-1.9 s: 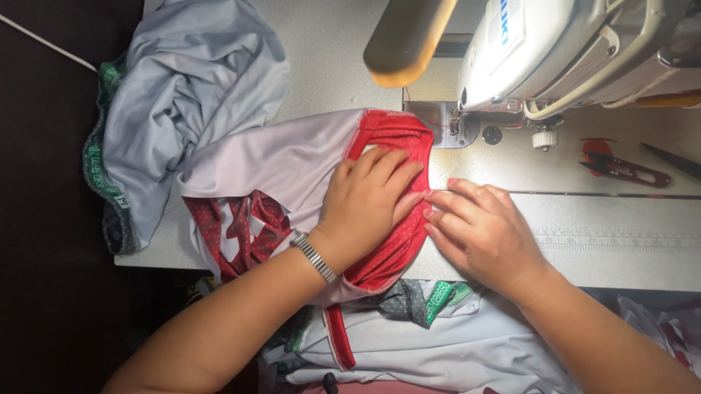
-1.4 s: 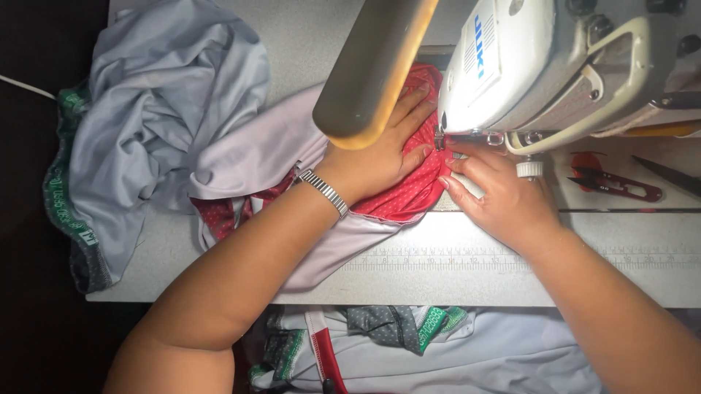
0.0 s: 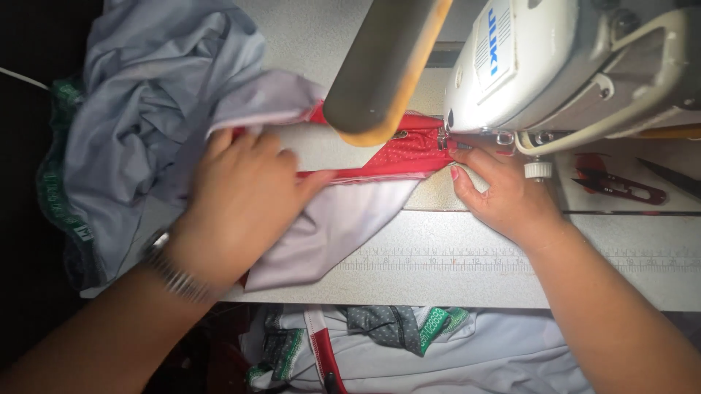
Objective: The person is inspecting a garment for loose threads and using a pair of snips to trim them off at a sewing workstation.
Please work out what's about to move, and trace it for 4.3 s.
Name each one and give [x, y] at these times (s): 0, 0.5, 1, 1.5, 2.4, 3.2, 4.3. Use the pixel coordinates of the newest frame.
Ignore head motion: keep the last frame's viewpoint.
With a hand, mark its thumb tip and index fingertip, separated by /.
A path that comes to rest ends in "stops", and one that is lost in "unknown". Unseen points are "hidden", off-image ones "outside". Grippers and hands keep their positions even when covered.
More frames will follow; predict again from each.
grey jersey with red collar and green hem: [235, 115] [262, 195] [261, 177] [254, 183] [250, 170] [252, 177] [246, 172]
left hand: [337, 175]/[297, 167] [497, 332]/[489, 260] [454, 236]/[446, 180] [447, 228]/[438, 174] [437, 242]/[434, 190] [456, 321]/[442, 314] [443, 277]/[432, 200]
right hand: [458, 169]/[450, 153] [465, 205]/[463, 196] [468, 200]/[465, 197] [460, 194]/[457, 193] [454, 210]/[450, 208] [459, 234]/[450, 221] [452, 222]/[453, 217]

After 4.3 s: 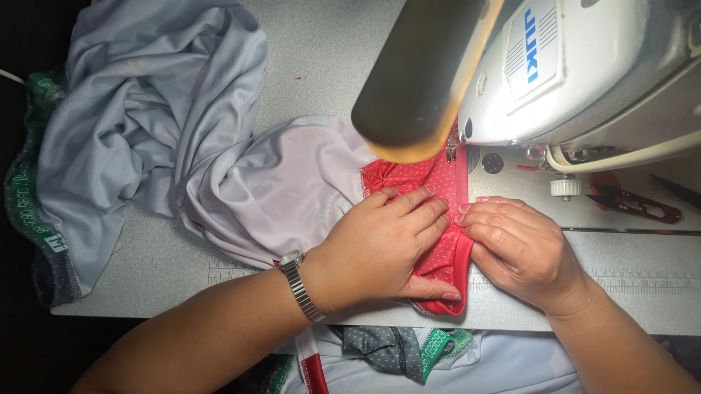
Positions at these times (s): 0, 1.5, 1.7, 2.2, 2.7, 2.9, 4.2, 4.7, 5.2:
grey jersey with red collar and green hem: [246, 181] [243, 171] [241, 172] [242, 168] [246, 169] [245, 168] [238, 171] [246, 167] [244, 165]
left hand: [457, 300]/[444, 215] [451, 262]/[442, 201] [450, 256]/[441, 195] [458, 283]/[446, 280] [435, 234]/[444, 223] [435, 232]/[441, 224] [465, 270]/[465, 243] [429, 222]/[446, 210] [428, 256]/[443, 203]
right hand: [467, 239]/[467, 234] [463, 225]/[454, 218] [461, 220]/[453, 213] [464, 228]/[454, 212] [464, 247]/[457, 239] [461, 242]/[455, 237] [471, 232]/[469, 213] [459, 243]/[455, 232] [459, 230]/[452, 221]

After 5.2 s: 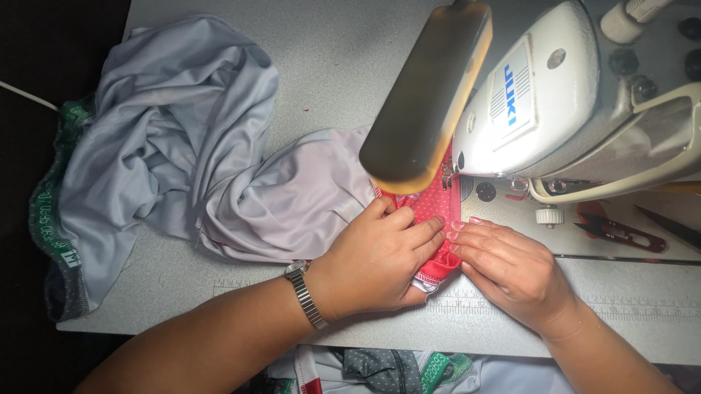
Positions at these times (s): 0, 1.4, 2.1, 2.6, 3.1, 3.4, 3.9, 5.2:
left hand: [429, 284]/[443, 234] [438, 251]/[447, 242] [441, 270]/[443, 233] [393, 261]/[393, 242] [441, 250]/[457, 230] [440, 260]/[451, 245] [436, 253]/[444, 232] [471, 295]/[449, 225]
right hand: [459, 260]/[451, 251] [467, 268]/[462, 260] [464, 250]/[460, 245] [461, 235]/[457, 226] [466, 268]/[463, 259] [465, 268]/[463, 262] [466, 248]/[459, 242] [464, 259]/[461, 252]

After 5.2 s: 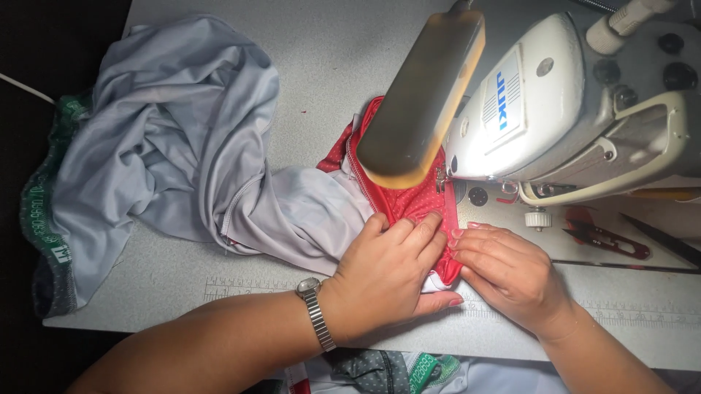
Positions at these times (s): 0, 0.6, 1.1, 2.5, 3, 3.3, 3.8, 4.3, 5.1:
grey jersey with red collar and green hem: [263, 199] [264, 201] [263, 202] [266, 197] [276, 199] [278, 196] [280, 200] [277, 195] [271, 203]
gooseneck LED lamp: [422, 98] [422, 98] [422, 98] [422, 98] [422, 98] [422, 98] [422, 98] [422, 98] [459, 173]
left hand: [464, 302]/[443, 232] [462, 291]/[439, 218] [452, 276]/[433, 271] [445, 286]/[389, 238] [441, 259]/[460, 235] [433, 268]/[451, 246] [442, 281]/[446, 243] [443, 260]/[444, 220] [459, 264]/[433, 211]
right hand: [457, 266]/[454, 259] [457, 251]/[454, 246] [457, 239]/[449, 230] [455, 244]/[452, 236] [465, 271]/[466, 263] [465, 273]/[463, 265] [465, 263]/[461, 259] [465, 238]/[458, 235] [470, 237]/[458, 232]

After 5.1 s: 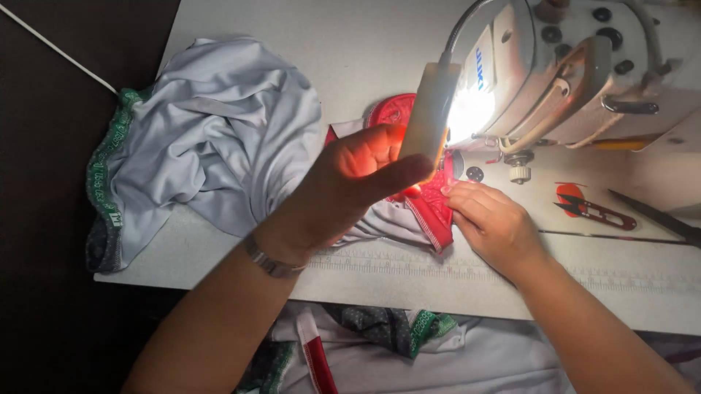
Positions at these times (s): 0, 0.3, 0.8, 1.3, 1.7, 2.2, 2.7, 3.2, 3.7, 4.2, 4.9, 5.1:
grey jersey with red collar and green hem: [283, 175] [282, 168] [290, 169] [290, 168] [288, 169] [291, 168] [292, 168] [290, 168] [293, 164] stops
left hand: [424, 181]/[411, 156] [422, 243]/[422, 222] [422, 259]/[438, 205] [425, 239]/[423, 212] [424, 227]/[422, 204] [444, 212]/[446, 198] [418, 202]/[432, 201] [424, 204]/[424, 203] [445, 290]/[434, 244] [420, 257]/[422, 201] [424, 251]/[412, 218] [423, 248]/[415, 213]
right hand: [457, 205]/[446, 200] [445, 211]/[445, 205] [453, 227]/[451, 223] [450, 216]/[450, 212] [454, 202]/[451, 203] [463, 217]/[451, 213] [452, 219]/[449, 215] [452, 199]/[445, 196] [467, 228]/[459, 223] [445, 219]/[440, 194] [451, 214]/[446, 206] [452, 210]/[446, 203]

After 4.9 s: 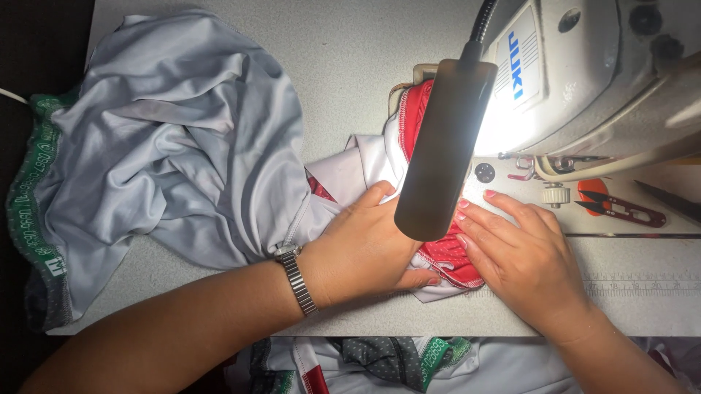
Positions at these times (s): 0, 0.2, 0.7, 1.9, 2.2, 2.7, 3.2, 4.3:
grey jersey with red collar and green hem: [269, 181] [269, 181] [270, 179] [268, 173] [267, 171] [269, 168] [269, 164] [288, 78]
left hand: [434, 278]/[419, 239] [433, 275]/[422, 234] [437, 260]/[430, 228] [435, 218]/[434, 199] [443, 216]/[436, 193] [453, 219]/[437, 187] [392, 242]/[370, 189] [413, 189]/[419, 199]
right hand: [465, 235]/[459, 223] [466, 230]/[459, 220] [474, 221]/[462, 213] [472, 196]/[463, 199] [474, 191]/[464, 197] [476, 188]/[468, 192] [499, 212]/[483, 204] [489, 219]/[482, 215]

